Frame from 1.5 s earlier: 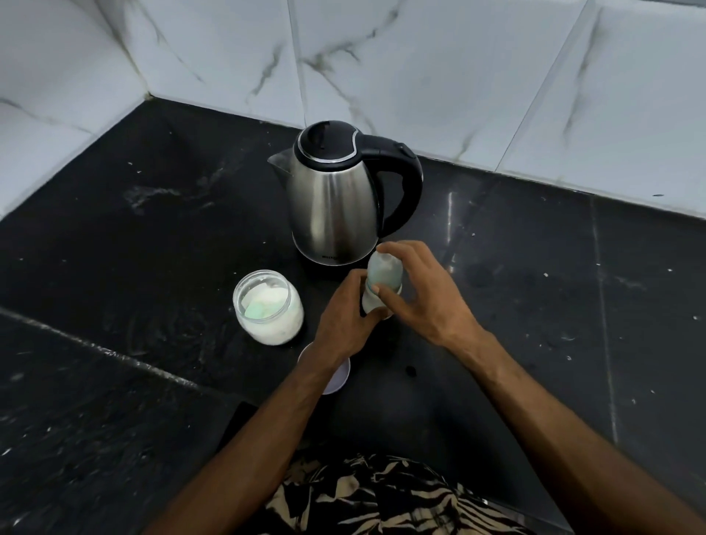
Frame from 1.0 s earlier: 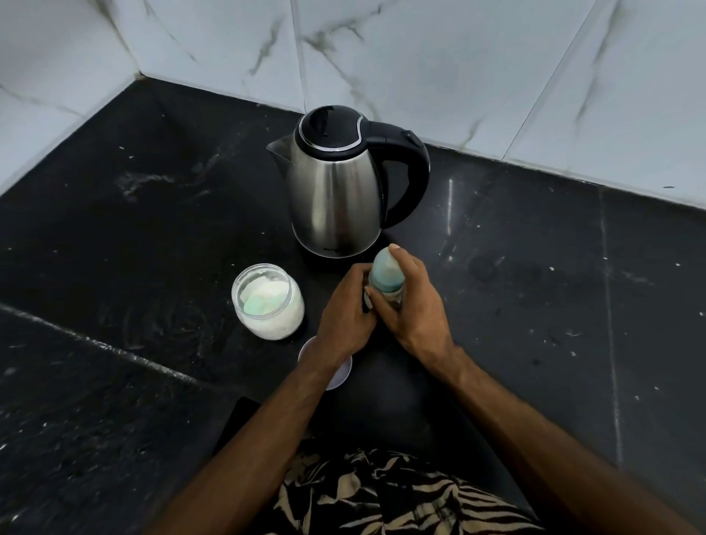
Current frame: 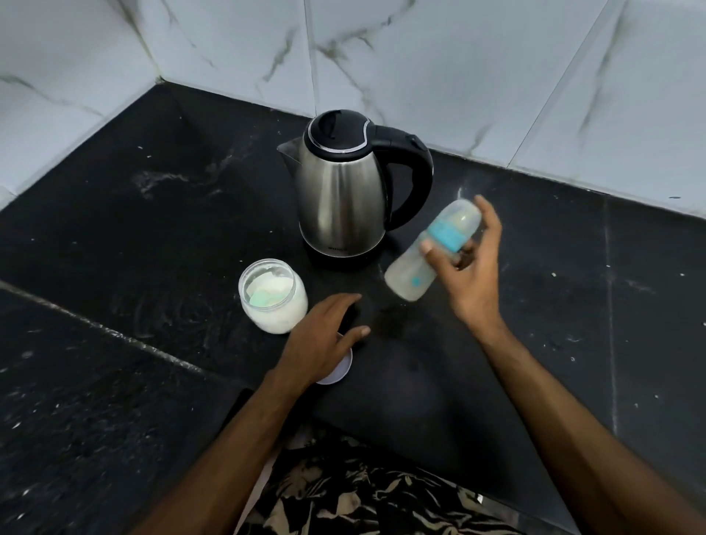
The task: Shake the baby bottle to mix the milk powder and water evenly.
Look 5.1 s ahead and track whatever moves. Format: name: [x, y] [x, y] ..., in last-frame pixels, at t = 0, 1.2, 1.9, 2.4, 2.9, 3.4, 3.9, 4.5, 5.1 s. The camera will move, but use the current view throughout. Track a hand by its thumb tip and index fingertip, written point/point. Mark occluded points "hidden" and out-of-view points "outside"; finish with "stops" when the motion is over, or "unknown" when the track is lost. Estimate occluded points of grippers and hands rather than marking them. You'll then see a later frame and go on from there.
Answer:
baby bottle with teal collar and clear cap: [432, 250] [396, 285] [372, 311] [422, 260] [422, 267] [376, 313] [402, 274] [377, 301] [430, 252]
left hand: [364, 326]/[355, 294] [357, 326]/[355, 307] stops
right hand: [425, 245]/[473, 203] [400, 269]/[426, 234] [364, 304]/[393, 247] [429, 243]/[464, 215] [431, 252]/[462, 229] [373, 303]/[402, 248] [403, 254]/[442, 222] [374, 288]/[408, 236] [435, 235]/[465, 214]

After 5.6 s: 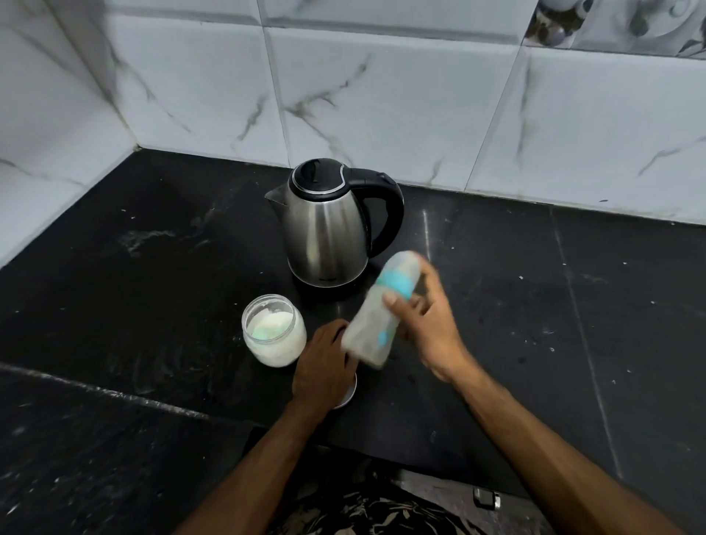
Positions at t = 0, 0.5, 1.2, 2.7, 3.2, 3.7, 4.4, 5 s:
baby bottle with teal collar and clear cap: [382, 309] [382, 313] [375, 326] [375, 333] [400, 285] [384, 302] [405, 281] [405, 285]
right hand: [379, 295]/[403, 254] [376, 304]/[399, 255] [369, 322]/[385, 267] [368, 327]/[387, 271] [399, 270]/[426, 238] [384, 289]/[408, 250] [407, 265]/[429, 240] [410, 268]/[430, 241]

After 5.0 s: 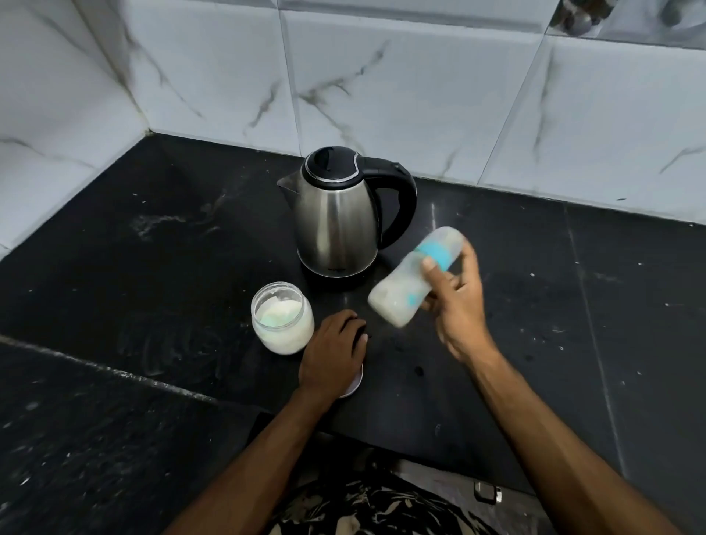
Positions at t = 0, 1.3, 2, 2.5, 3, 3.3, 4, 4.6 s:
baby bottle with teal collar and clear cap: [416, 277] [407, 289] [436, 268] [385, 315] [401, 291] [378, 330] [377, 328] [425, 267]
left hand: [362, 337]/[359, 326] [361, 339]/[359, 323] [364, 336]/[362, 325] [363, 348]/[362, 320] [362, 340]/[358, 324] [364, 356]/[362, 322] [362, 354]/[361, 322] [364, 335]/[363, 326]
right hand: [423, 260]/[443, 234] [409, 274]/[433, 246] [440, 256]/[457, 238] [383, 298]/[405, 255] [402, 277]/[428, 239] [373, 325]/[390, 268] [374, 317]/[393, 266] [433, 249]/[451, 233]

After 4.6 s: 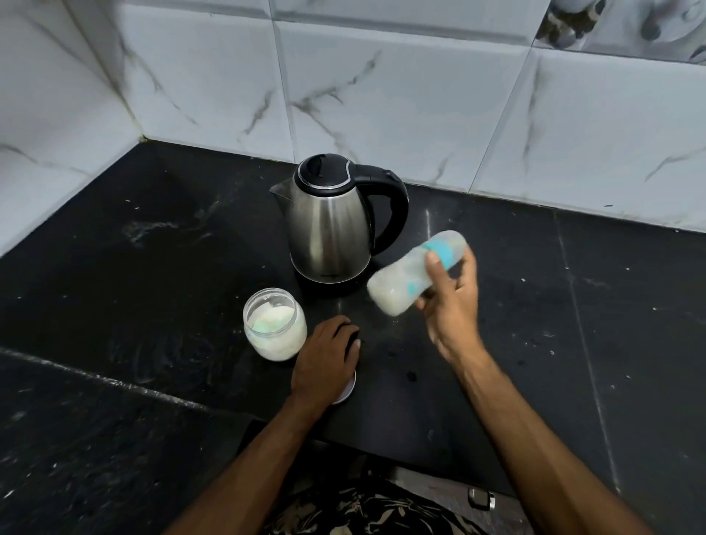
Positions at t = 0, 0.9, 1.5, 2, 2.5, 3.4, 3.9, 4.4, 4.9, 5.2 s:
baby bottle with teal collar and clear cap: [416, 272] [397, 295] [388, 306] [421, 280] [385, 316] [381, 317] [415, 283] [391, 311] [385, 296] [383, 310]
left hand: [357, 341]/[356, 331] [353, 344]/[352, 329] [356, 352]/[351, 330] [357, 341]/[355, 330] [357, 351]/[354, 330] [357, 355]/[355, 329] [357, 341]/[355, 331] [356, 350]/[353, 332] stops
right hand: [423, 255]/[442, 239] [400, 277]/[422, 251] [393, 295]/[414, 256] [426, 267]/[443, 251] [390, 300]/[409, 265] [383, 307]/[403, 263] [422, 269]/[439, 252] [398, 297]/[414, 263] [378, 304]/[399, 238] [384, 296]/[409, 256]

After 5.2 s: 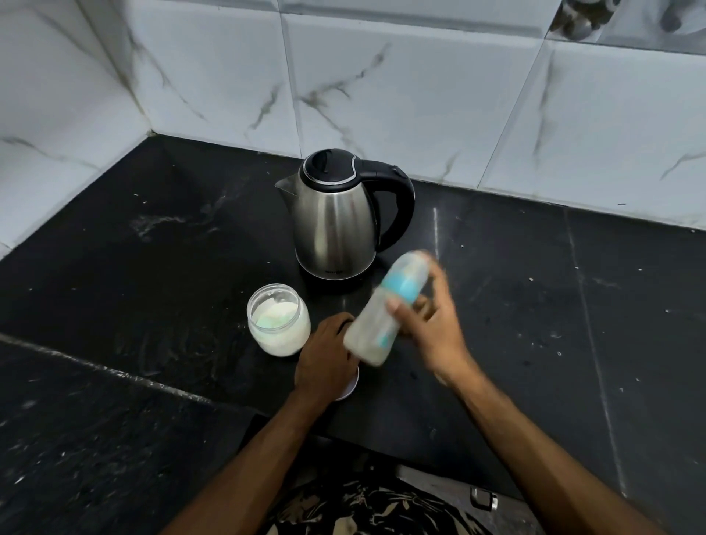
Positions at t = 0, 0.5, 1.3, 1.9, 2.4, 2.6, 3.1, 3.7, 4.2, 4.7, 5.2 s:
baby bottle with teal collar and clear cap: [387, 308] [377, 331] [382, 317] [407, 291] [377, 332] [424, 279] [405, 296] [420, 283] [397, 306] [388, 321] [423, 289]
right hand: [388, 293]/[414, 253] [372, 326]/[389, 273] [382, 305]/[401, 261] [416, 275]/[430, 253] [374, 320]/[395, 272] [429, 264]/[444, 248] [410, 280]/[433, 252] [428, 267]/[443, 248] [405, 289]/[422, 260] [386, 306]/[409, 267] [434, 274]/[444, 259]

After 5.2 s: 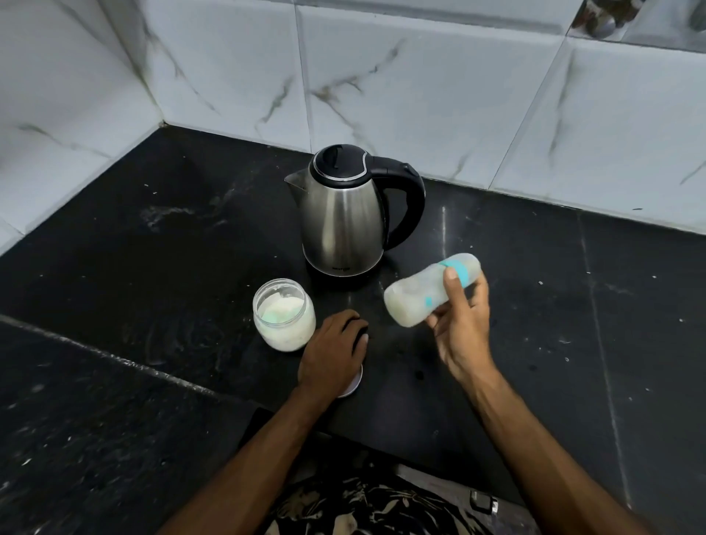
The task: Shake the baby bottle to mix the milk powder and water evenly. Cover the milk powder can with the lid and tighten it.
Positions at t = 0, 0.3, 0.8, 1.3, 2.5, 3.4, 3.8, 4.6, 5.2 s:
baby bottle with teal collar and clear cap: [431, 289] [382, 331] [391, 272] [384, 274] stops
round pale lavender jar lid: [339, 373] [339, 373] [339, 373] [339, 373] [340, 348] [283, 303] stops
left hand: [363, 335]/[362, 324] [365, 352]/[362, 328] [364, 334]/[362, 324] [361, 331]/[361, 327] [337, 341]/[342, 325] [302, 336]/[262, 291] [305, 332]/[271, 286] [310, 334]/[268, 288] [302, 337]/[269, 292]
right hand: [442, 274]/[453, 259] [379, 329]/[401, 274] [376, 286]/[399, 229] [370, 295]/[393, 239] [332, 378]/[337, 319] [276, 326]/[249, 282] [267, 329]/[255, 276] [271, 325]/[260, 269] [275, 331]/[259, 271]

